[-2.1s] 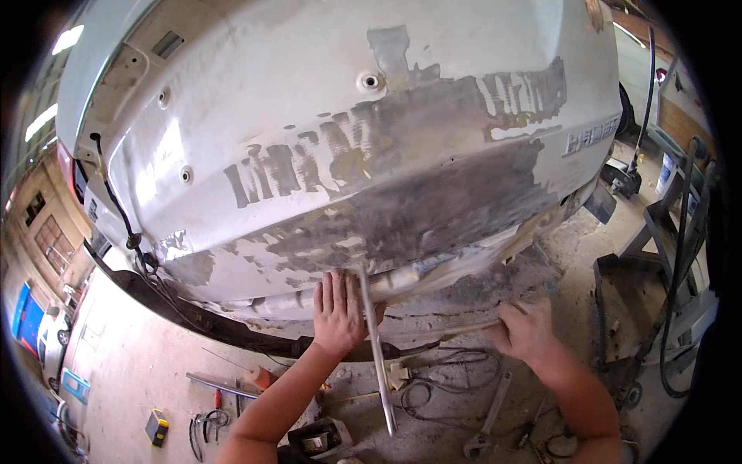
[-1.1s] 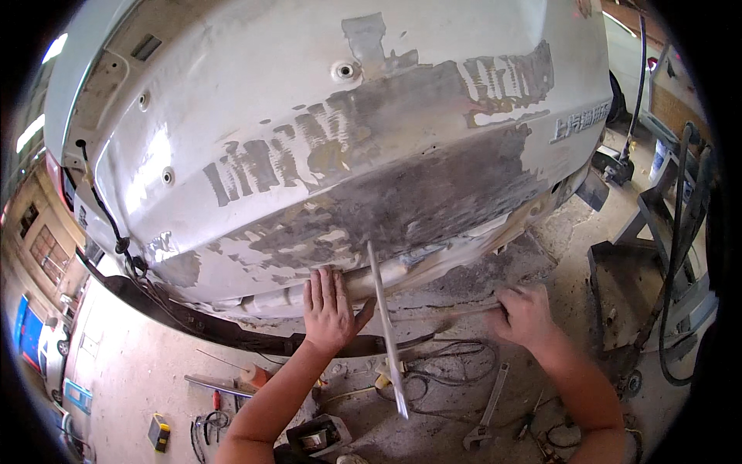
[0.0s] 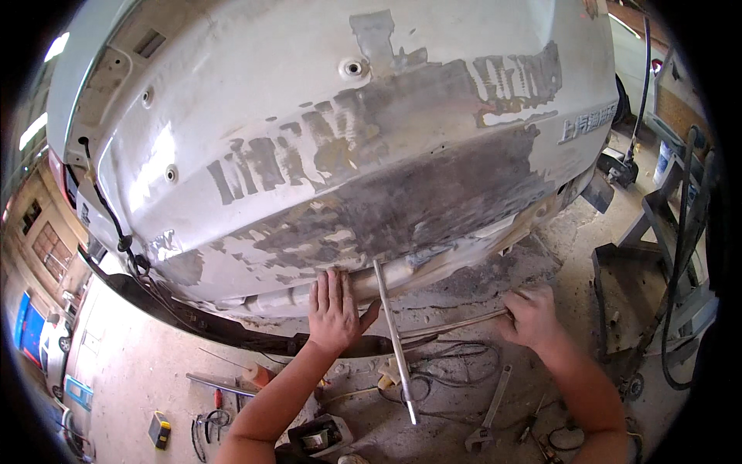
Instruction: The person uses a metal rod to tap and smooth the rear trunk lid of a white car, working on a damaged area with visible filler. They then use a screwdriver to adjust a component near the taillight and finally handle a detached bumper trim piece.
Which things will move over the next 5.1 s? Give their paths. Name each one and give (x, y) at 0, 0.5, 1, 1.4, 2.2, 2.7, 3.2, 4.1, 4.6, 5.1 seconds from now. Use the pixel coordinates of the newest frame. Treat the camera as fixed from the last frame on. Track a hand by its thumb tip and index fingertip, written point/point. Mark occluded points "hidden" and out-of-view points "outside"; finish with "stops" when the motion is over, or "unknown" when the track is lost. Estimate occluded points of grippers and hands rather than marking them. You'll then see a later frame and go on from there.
T-shaped metal rod hammer: (395, 339) (400, 324) (380, 358) (381, 364) (395, 322) (387, 316) (393, 349) (411, 333) (355, 406) (359, 406)
left hand: (373, 304)/(341, 274) (369, 303)/(336, 273) (374, 286)/(319, 245) (394, 303)/(359, 265) (389, 314)/(374, 280) (392, 311)/(373, 277) (390, 312)/(372, 278) (380, 303)/(350, 266) (454, 197)/(433, 120) (450, 214)/(457, 130)
right hand: (485, 319)/(513, 310) (496, 313)/(517, 307) (484, 334)/(504, 318) (475, 337)/(507, 322) (475, 313)/(507, 303) (475, 305)/(504, 302) (483, 315)/(511, 309) (495, 318)/(516, 311) (451, 367)/(470, 346) (449, 374)/(463, 354)

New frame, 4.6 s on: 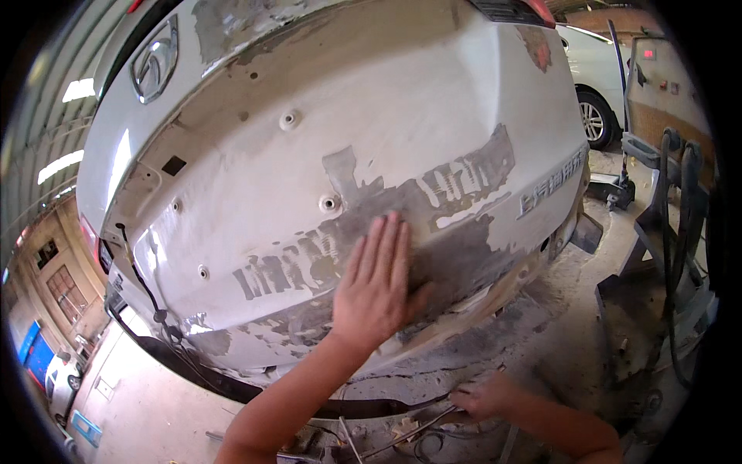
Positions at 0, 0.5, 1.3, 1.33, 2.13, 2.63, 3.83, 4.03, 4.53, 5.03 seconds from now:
T-shaped metal rod hammer: (362, 455) (365, 455) (545, 236) (530, 232) (490, 255) (509, 269) (522, 268) (459, 276) (508, 282) (469, 255)
left hand: (426, 283)/(400, 225) (424, 296)/(420, 231) (405, 299)/(403, 235) (403, 300)/(401, 237) (385, 303)/(386, 245) (376, 296)/(371, 259) (380, 313)/(363, 265) (361, 323)/(346, 279) stops
right hand: (448, 419)/(465, 400) (447, 426)/(460, 407) (539, 323)/(529, 337) (539, 322)/(529, 336) (527, 322)/(527, 332) (526, 331)/(528, 320) (528, 332)/(528, 336) (508, 332)/(515, 334) (518, 334)/(521, 335) (517, 330)/(520, 329)

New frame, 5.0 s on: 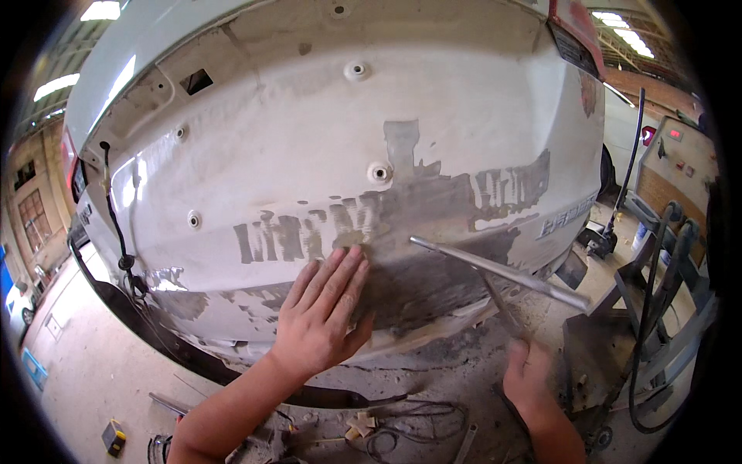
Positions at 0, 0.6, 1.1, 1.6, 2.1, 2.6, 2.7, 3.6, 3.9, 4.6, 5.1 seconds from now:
T-shaped metal rod hammer: (480, 263) (475, 264) (473, 274) (511, 294) (511, 255) (585, 239) (572, 244) (475, 293) (460, 286) (505, 308) (538, 269)
left hand: (361, 313)/(364, 264) (364, 316)/(364, 263) (362, 316)/(364, 263) (364, 316)/(364, 265) (365, 316)/(365, 263) (400, 301)/(408, 244) (388, 305)/(396, 249) (372, 313)/(375, 261) (368, 319)/(372, 264) (372, 320)/(373, 265) (388, 315)/(390, 252)
right hand: (513, 344)/(513, 344) (515, 342)/(512, 340) (511, 340)/(512, 348) (517, 339)/(518, 339) (531, 333)/(524, 342) (561, 336)/(549, 353) (557, 338)/(547, 354) (502, 353)/(507, 363) (497, 351)/(503, 362) (504, 348)/(503, 351) (526, 345)/(520, 356)

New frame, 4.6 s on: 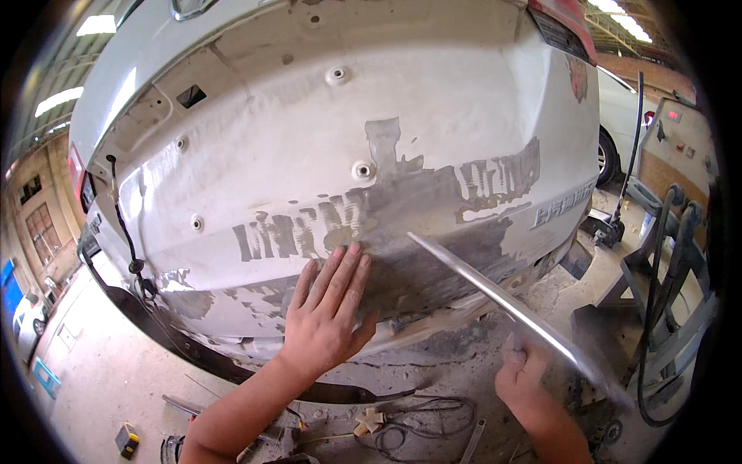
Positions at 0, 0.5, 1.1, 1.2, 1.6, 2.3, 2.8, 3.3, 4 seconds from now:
T-shaped metal rod hammer: (501, 298) (532, 258) (547, 229) (544, 231) (509, 248) (481, 246) (509, 274) (479, 247) (484, 246)
left hand: (367, 312)/(363, 259) (382, 308)/(379, 246) (495, 262)/(503, 204) (491, 265)/(500, 208) (431, 289)/(433, 229) (419, 287)/(418, 232) (407, 300)/(397, 243) (406, 305)/(396, 244) unknown
right hand: (500, 339)/(500, 342) (521, 335)/(518, 346) (534, 325)/(521, 342) (537, 327)/(526, 344) (531, 330)/(529, 346) (520, 328)/(521, 343) (522, 334)/(523, 339) (519, 330)/(522, 336) (526, 327)/(527, 337)

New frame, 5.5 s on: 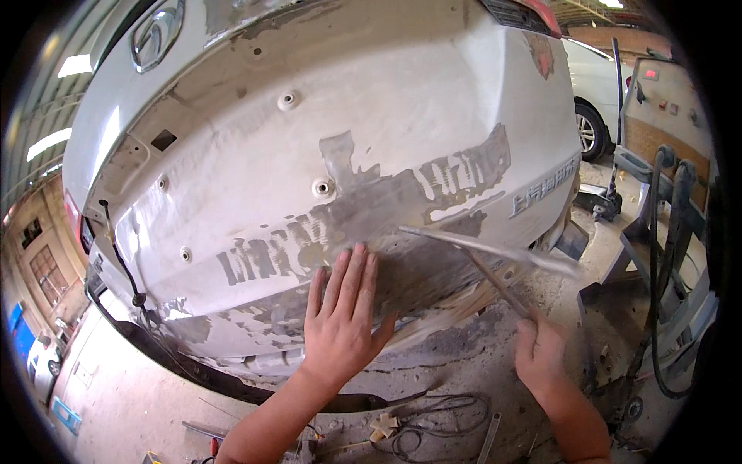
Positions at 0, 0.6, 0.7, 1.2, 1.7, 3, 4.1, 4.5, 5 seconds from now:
T-shaped metal rod hammer: (464, 241) (470, 236) (502, 264) (472, 229) (494, 263) (507, 214) (486, 247) (470, 270) (444, 244)
left hand: (387, 315)/(370, 256) (388, 317)/(370, 257) (388, 317)/(370, 257) (390, 313)/(372, 251) (405, 304)/(393, 245) (409, 297)/(395, 233) (376, 306)/(349, 254) (383, 308)/(351, 255) (382, 312)/(353, 258)
right hand: (520, 319)/(524, 326) (520, 319)/(526, 324) (521, 321)/(526, 324) (523, 312)/(528, 323) (525, 324)/(527, 329) (532, 312)/(534, 324) (524, 326)/(523, 334) (499, 325)/(508, 335) (499, 323)/(507, 332)

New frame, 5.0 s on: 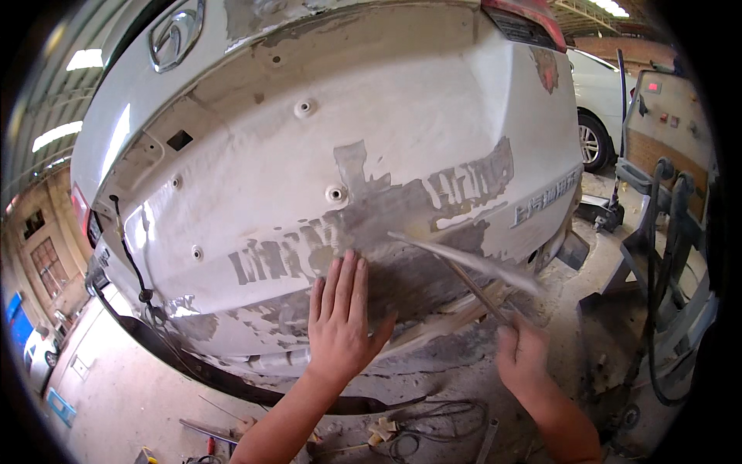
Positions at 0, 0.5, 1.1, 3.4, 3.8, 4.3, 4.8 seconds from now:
T-shaped metal rod hammer: (446, 252) (494, 236) hidden outside hidden hidden hidden
black wiring harness with white connector: (125, 251) (125, 251) (125, 251) (117, 250) (132, 256) (129, 248) (112, 238)
left hand: (385, 316)/(359, 263) (394, 321)/(368, 259) (343, 347)/(318, 293) (107, 208)/(113, 213) (120, 222)/(135, 218) (129, 234)/(141, 233) (136, 229)/(143, 237)
right hand: (498, 327)/(505, 337) (514, 319)/(511, 323) (522, 372)/(520, 366) outside/(542, 463) (517, 415)/(536, 403) (413, 392)/(426, 373) (167, 321)/(174, 285)

